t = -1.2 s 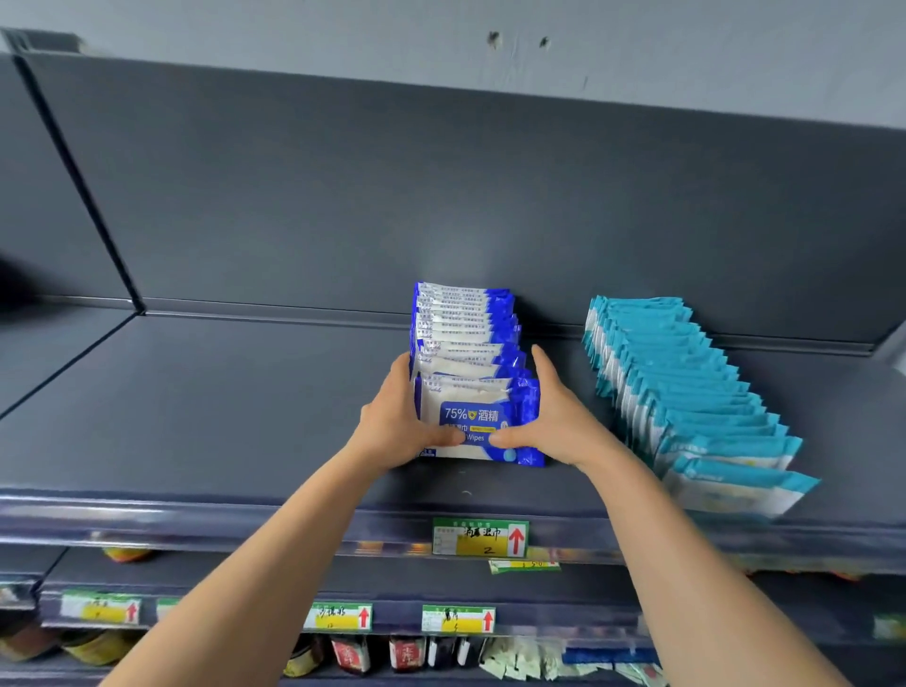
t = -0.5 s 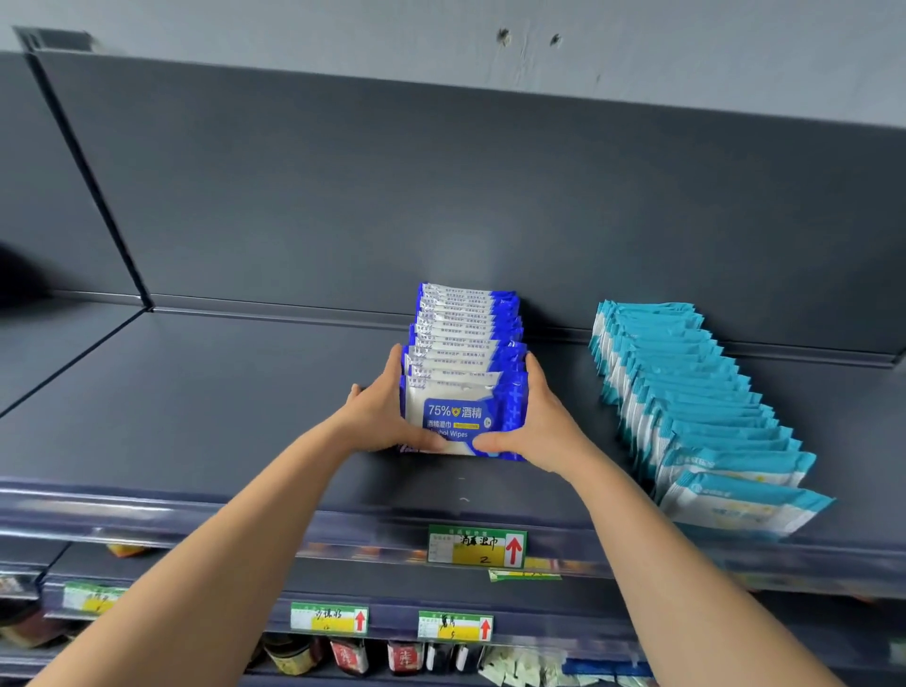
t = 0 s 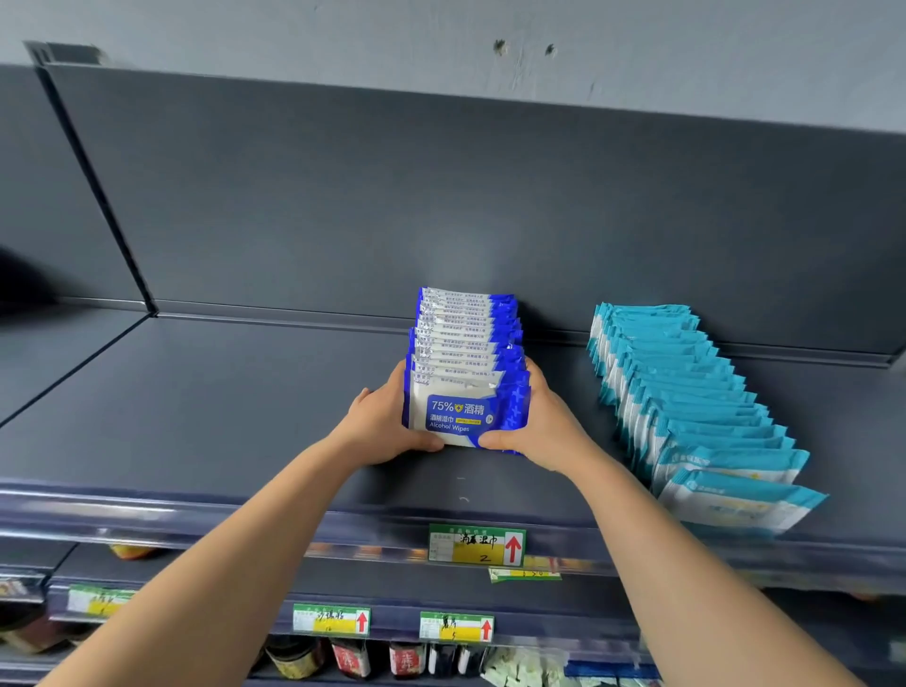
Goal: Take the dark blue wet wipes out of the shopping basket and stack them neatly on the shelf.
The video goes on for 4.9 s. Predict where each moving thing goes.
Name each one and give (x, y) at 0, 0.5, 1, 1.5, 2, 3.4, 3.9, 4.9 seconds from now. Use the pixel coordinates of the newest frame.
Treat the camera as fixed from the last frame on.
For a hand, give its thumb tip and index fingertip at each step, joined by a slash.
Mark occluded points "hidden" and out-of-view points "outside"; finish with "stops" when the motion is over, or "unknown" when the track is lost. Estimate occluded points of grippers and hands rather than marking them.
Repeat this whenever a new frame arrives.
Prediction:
bunch of dark blue wet wipe packs: (466, 401) (464, 400) (467, 400) (468, 410) (473, 383) stops
left hand: (442, 441)/(425, 364) (450, 447)/(423, 369) (449, 448)/(430, 360) (453, 454)/(441, 363) (454, 515)/(482, 469) unknown
right hand: (475, 444)/(504, 360) (472, 447)/(502, 367) (459, 440)/(513, 358) (487, 456)/(521, 374) (557, 559)/(582, 508) unknown

